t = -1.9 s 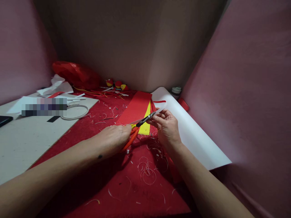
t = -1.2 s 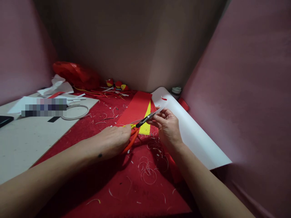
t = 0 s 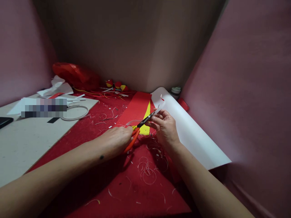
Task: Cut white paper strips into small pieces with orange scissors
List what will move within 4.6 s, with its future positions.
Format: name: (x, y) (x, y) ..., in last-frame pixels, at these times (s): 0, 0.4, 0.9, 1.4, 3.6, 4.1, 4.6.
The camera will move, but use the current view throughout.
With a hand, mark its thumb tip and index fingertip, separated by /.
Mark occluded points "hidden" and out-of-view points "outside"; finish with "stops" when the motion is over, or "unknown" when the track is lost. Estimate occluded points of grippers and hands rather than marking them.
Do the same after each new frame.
orange-handled scissors: (138, 128) (138, 128) (137, 127) (138, 127) (138, 127) (125, 107) (133, 108)
white and red paper strip: (158, 110) (160, 110) (159, 111) (157, 112) (158, 110) (155, 112) (152, 116)
left hand: (134, 144)/(131, 138) (133, 143)/(131, 138) (133, 145)/(131, 138) (133, 146)/(131, 137) (135, 144)/(134, 138) (124, 123)/(123, 123) (137, 126)/(136, 121)
right hand: (153, 117)/(156, 113) (156, 115)/(158, 109) (155, 116)/(157, 110) (153, 118)/(155, 111) (150, 120)/(152, 114) (149, 119)/(152, 112) (157, 114)/(160, 108)

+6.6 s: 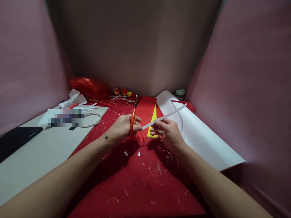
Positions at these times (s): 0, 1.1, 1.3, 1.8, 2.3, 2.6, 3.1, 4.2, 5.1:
orange-handled scissors: (135, 111) (137, 112) (137, 112) (139, 114) (139, 114) (143, 117) (144, 119) (142, 124) (142, 126)
white and red paper strip: (164, 117) (164, 117) (163, 116) (163, 116) (156, 123) (149, 129) (149, 132) (140, 138) (137, 140)
left hand: (144, 128)/(142, 123) (145, 129)/(142, 124) (145, 129)/(142, 124) (145, 131)/(142, 126) (145, 129)/(142, 129) (148, 136)/(146, 130) (149, 135)/(146, 136) (142, 140)/(134, 138) (137, 144)/(135, 144)
right hand: (156, 121)/(156, 123) (150, 128)/(149, 128) (150, 127)/(151, 128) (158, 120)/(159, 122) (157, 119)/(158, 120) (152, 123)/(153, 124) (158, 118)/(161, 120) (163, 116)/(165, 118) (166, 115)/(168, 116)

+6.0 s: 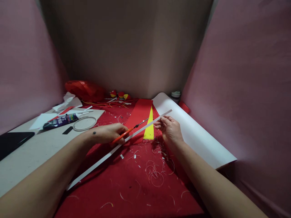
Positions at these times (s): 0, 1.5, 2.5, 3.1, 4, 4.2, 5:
orange-handled scissors: (133, 128) (131, 126) (132, 127) (124, 61) (131, 114) (129, 114) (136, 133)
white and red paper strip: (126, 140) (124, 137) (120, 144) (140, 136) (148, 114) (152, 114) (156, 114)
left hand: (125, 144)/(125, 142) (124, 141)/(124, 139) (123, 142)/(128, 139) (131, 83)/(134, 85) (140, 133)/(136, 127) (136, 131)/(132, 128) (134, 149)/(130, 144)
right hand: (161, 117)/(164, 118) (161, 119)/(162, 119) (149, 124)/(147, 128) (137, 135)/(137, 133) (141, 126)/(143, 119) (144, 126)/(146, 119) (149, 124)/(152, 117)

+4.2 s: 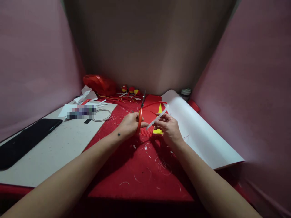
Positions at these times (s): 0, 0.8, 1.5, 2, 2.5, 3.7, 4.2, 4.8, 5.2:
orange-handled scissors: (141, 110) (147, 127) (147, 128) (147, 129) hidden (147, 129) stops
left hand: (148, 125)/(144, 122) (145, 141)/(141, 136) (145, 143)/(141, 136) (145, 145)/(141, 138) unknown
right hand: (156, 122)/(158, 115) (160, 120)/(164, 113) (159, 121)/(163, 114) (159, 121)/(163, 114) (157, 123)/(160, 115) (163, 118)/(165, 111) (162, 119)/(164, 112) (160, 121)/(162, 113) (160, 121)/(162, 113)

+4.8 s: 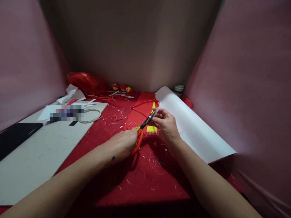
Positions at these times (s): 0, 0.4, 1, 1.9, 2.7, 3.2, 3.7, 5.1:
white and red paper strip: (158, 108) (158, 108) (163, 104) (160, 106) (163, 105) stops
right hand: (153, 118)/(154, 110) (152, 119)/(154, 111) (158, 113)/(158, 103) (155, 116)/(157, 103) (159, 112)/(160, 104) (156, 115)/(158, 105) stops

